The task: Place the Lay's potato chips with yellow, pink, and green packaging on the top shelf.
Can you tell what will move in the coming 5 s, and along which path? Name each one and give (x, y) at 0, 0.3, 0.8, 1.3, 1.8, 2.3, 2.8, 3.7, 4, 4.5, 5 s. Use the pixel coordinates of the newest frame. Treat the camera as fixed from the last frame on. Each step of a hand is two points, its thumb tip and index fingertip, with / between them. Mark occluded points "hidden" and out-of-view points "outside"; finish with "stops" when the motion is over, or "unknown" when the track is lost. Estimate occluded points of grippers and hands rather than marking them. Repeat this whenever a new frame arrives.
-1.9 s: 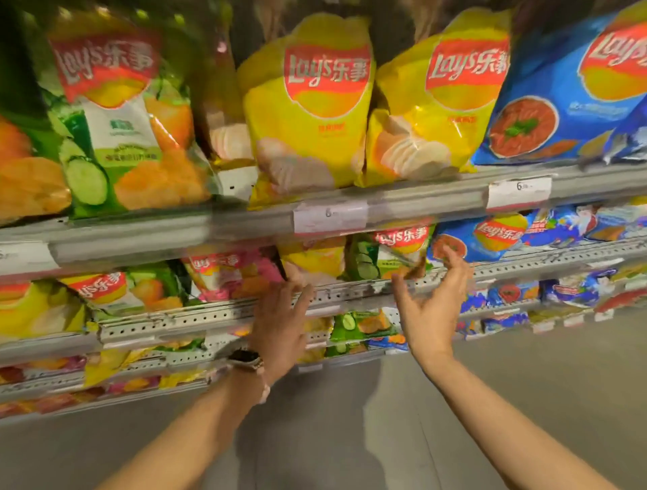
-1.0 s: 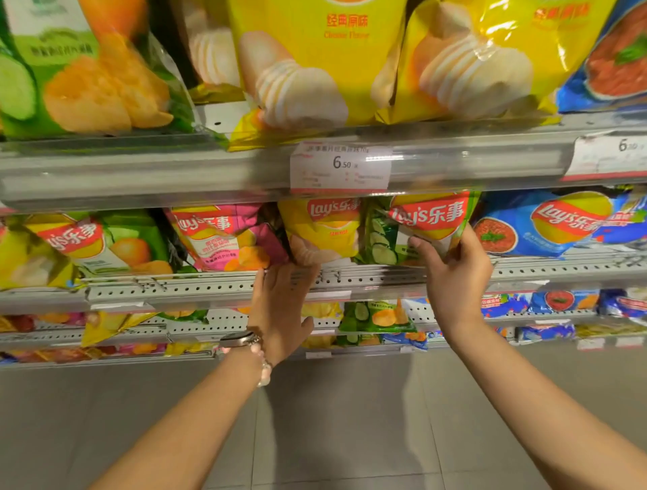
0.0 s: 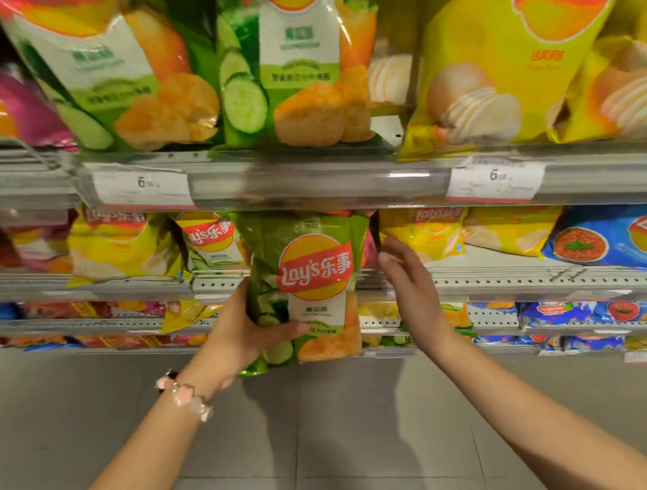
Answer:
green cucumber Lay's chip bag: (301, 288) (273, 300) (264, 299) (295, 278) (328, 248) (322, 232) stops
pink Lay's chip bag: (369, 248) (327, 226) (333, 231) (405, 267) (442, 284) (427, 297) (341, 287) (181, 288) (176, 291) (189, 288) (148, 267)
yellow Lay's chip bag with black top: (121, 245) (121, 245) (121, 245) (121, 245) (121, 245) (121, 245) (121, 245) (160, 237) (171, 236) (129, 241) (98, 280)
left hand: (308, 333)/(283, 281) (271, 349)/(248, 293) (266, 346)/(240, 292) (297, 316)/(270, 273) (319, 258)/(291, 242) (316, 244)/(301, 233) (332, 318)/(320, 262) (122, 270)/(66, 227) (129, 266)/(100, 245) (56, 279)/(36, 256) (7, 345)/outside
right hand: (373, 255)/(377, 237) (325, 251)/(357, 219) (331, 229)/(358, 212) (396, 293)/(426, 283) (431, 322)/(457, 305) (418, 333)/(441, 309) (353, 331)/(363, 293) (175, 315)/(189, 291) (166, 319)/(183, 295) (175, 315)/(195, 286) (121, 285)/(150, 255)

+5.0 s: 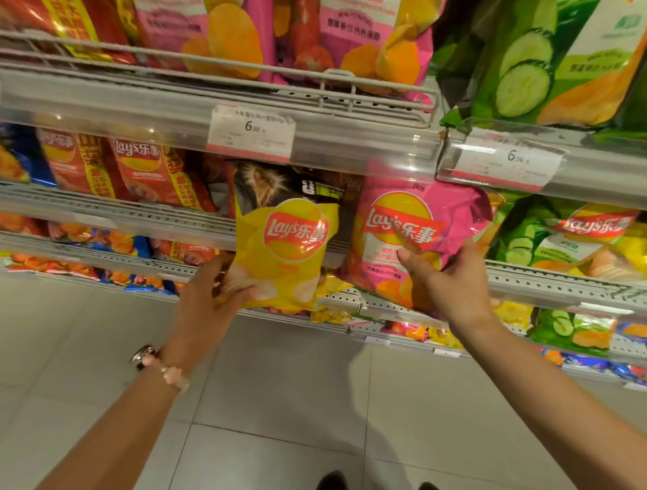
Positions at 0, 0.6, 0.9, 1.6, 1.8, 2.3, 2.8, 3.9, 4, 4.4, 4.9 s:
pink Lay's chip bag: (412, 237) (358, 207) (361, 204) (363, 200) stops
yellow Lay's chip bag with black top: (283, 237) (248, 240) (266, 239) (363, 254) (450, 271) outside outside outside outside outside outside
green cucumber Lay's chip bag: (573, 331) (573, 331) (573, 331) (573, 331) (573, 331) (573, 331) (573, 331) (573, 331) (573, 331) (573, 331) (576, 314)
pink Lay's chip bag: hidden hidden hidden hidden hidden hidden hidden (572, 392) (572, 392) (572, 392) (503, 326)
left hand: (259, 287)/(243, 261) (232, 298)/(217, 271) (249, 297)/(236, 272) (346, 309)/(334, 267) (421, 331)/(403, 279) (625, 401)/(616, 336) (600, 309)/(608, 265) (602, 310)/(600, 278) (594, 308)/(613, 274) (507, 327)/(525, 310) (465, 295)/(425, 274)
right hand: (399, 251)/(421, 227) (358, 195)/(376, 187) (357, 192)/(375, 185) (395, 279)/(425, 229) (431, 301)/(485, 264) outside outside outside outside (608, 341)/(628, 332) (569, 326)/(609, 312)

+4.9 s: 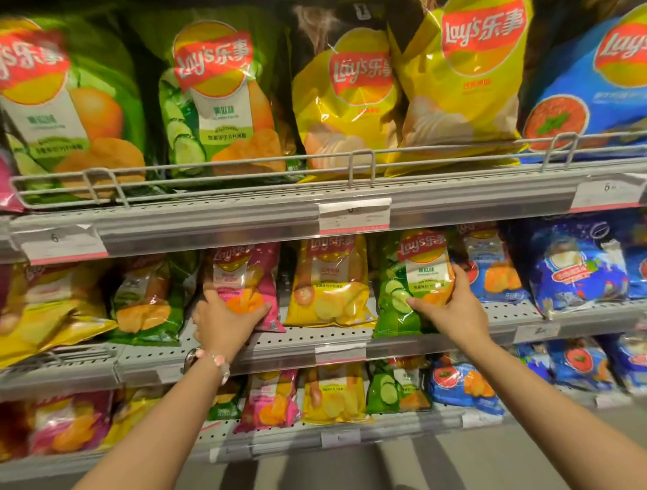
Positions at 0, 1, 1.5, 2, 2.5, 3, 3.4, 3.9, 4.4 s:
green cucumber Lay's chip bag: (417, 283) (258, 297) (236, 290) (244, 292) stops
pink Lay's chip bag: (243, 285) (105, 315) (79, 320) (77, 313) (112, 308) (98, 307) (71, 313) (51, 302) (87, 315)
yellow Lay's chip bag: (51, 313) (51, 313) (51, 313) (51, 313) (51, 300) (56, 297) outside outside outside
left hand: (270, 303)/(211, 289) (161, 323)/(111, 310) (154, 327)/(108, 317) (151, 337)/(119, 308) (62, 317)/(2, 299) (46, 325)/(4, 291) outside outside outside
right hand: (407, 297)/(447, 265) (250, 305)/(292, 272) (224, 293)/(269, 271) (136, 307)/(186, 271) (153, 289)/(193, 259) (124, 289)/(168, 257) (86, 297)/(123, 277) (45, 290)/(107, 265) (43, 272)/(78, 262)

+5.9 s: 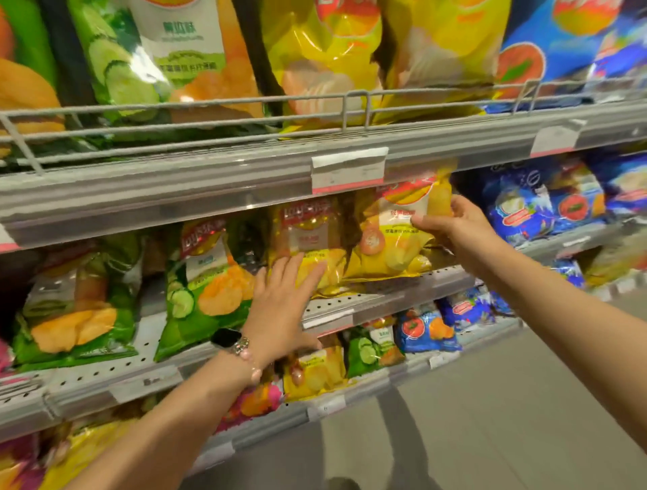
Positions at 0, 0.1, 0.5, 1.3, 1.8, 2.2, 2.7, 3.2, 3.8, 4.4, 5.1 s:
yellow Lay's chip bag: (399, 227) (398, 229) (384, 233) (376, 233) (386, 232) stops
green cucumber Lay's chip bag: (372, 347) (372, 347) (372, 347) (372, 347) (372, 347) (370, 342) (371, 340) (357, 350) (251, 380) (237, 376) hidden
pink Lay's chip bag: (253, 401) (253, 401) (253, 401) (253, 401) (253, 401) (253, 377) (254, 380) (243, 385) (161, 420) (192, 395) (205, 399)
yellow Lay's chip bag: (86, 445) (86, 445) (86, 445) (86, 445) (86, 445) (86, 445) (86, 445) (86, 445) (86, 445) (86, 445) (99, 426)
left hand: (327, 341)/(323, 256) (319, 330)/(326, 253) (311, 329)/(319, 254) (307, 326)/(319, 255) (294, 414)/(295, 378) (280, 383)/(237, 380) (272, 376)/(230, 366) (254, 383)/(221, 369) (174, 416)/(133, 409) (190, 404)/(171, 387) (129, 428)/(90, 411)
right hand: (408, 222)/(419, 205) (409, 220)/(418, 203) (402, 229)/(404, 215) (401, 234)/(412, 207) (389, 333)/(377, 336) (370, 347)/(386, 319) (369, 344)/(383, 326) (355, 353)/(366, 329) (247, 372)/(271, 351) (224, 366)/(254, 344) (193, 397)/(196, 380)

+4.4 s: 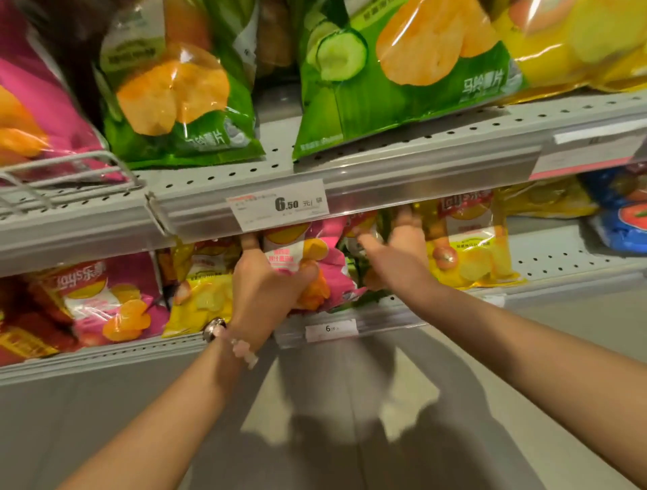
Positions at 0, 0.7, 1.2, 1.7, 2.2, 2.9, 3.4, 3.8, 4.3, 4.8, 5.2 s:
pink Lay's chip bag: (308, 263) (305, 273) (317, 274) (274, 274) (257, 270) (238, 274) (206, 290) (206, 290) (206, 290) (206, 290) hidden
yellow Lay's chip bag: (202, 288) (216, 279) (224, 278) (194, 291) (174, 300) (185, 291) (309, 275) (448, 256) (564, 231) (592, 237) (533, 230)
left hand: (314, 266)/(288, 244) (244, 281)/(201, 259) (224, 288)/(180, 260) (182, 314)/(130, 270) (148, 340)/(105, 279) (170, 319)/(121, 268) (290, 295)/(262, 240) (491, 245)/(481, 226) (619, 264)/(558, 223) outside/(582, 219) (565, 263)/(514, 220)
right hand: (352, 229)/(387, 210) (318, 258)/(320, 240) (321, 266)/(326, 236) (264, 256)/(278, 237) (235, 245)/(254, 229) (207, 232)/(230, 230) (304, 252)/(315, 232) (489, 229)/(466, 215) (633, 197)/(615, 194) outside/(624, 193) (582, 226)/(587, 194)

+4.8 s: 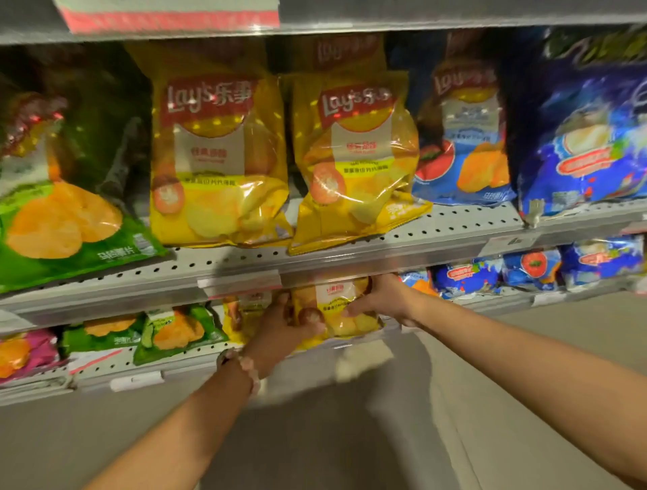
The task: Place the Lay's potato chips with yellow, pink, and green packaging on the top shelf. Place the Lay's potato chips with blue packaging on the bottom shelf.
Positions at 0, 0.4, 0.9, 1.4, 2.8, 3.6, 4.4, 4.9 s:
yellow Lay's chip bag: (334, 308) (328, 292) (332, 289) (348, 292) (365, 292) stops
blue Lay's chip bag: (532, 269) (532, 269) (532, 269) (532, 269) (555, 259) (500, 273) (552, 275) (597, 277)
dark blue cartoon snack bag: (468, 277) (468, 277) (468, 277) (468, 277) (471, 265) (432, 287) (520, 279) (554, 260)
left hand: (326, 325)/(308, 301) (324, 323)/(298, 284) (319, 312)/(301, 275) (336, 318)/(315, 276) (475, 268)/(453, 264) (429, 286)/(407, 271) (519, 287)/(488, 260) (579, 256)/(608, 247)
right hand: (342, 316)/(339, 283) (336, 296)/(349, 267) (340, 298)/(348, 268) (364, 293)/(372, 251) (542, 255)/(546, 243) (472, 277)/(487, 253) (534, 283)/(535, 246) (563, 252)/(573, 234)

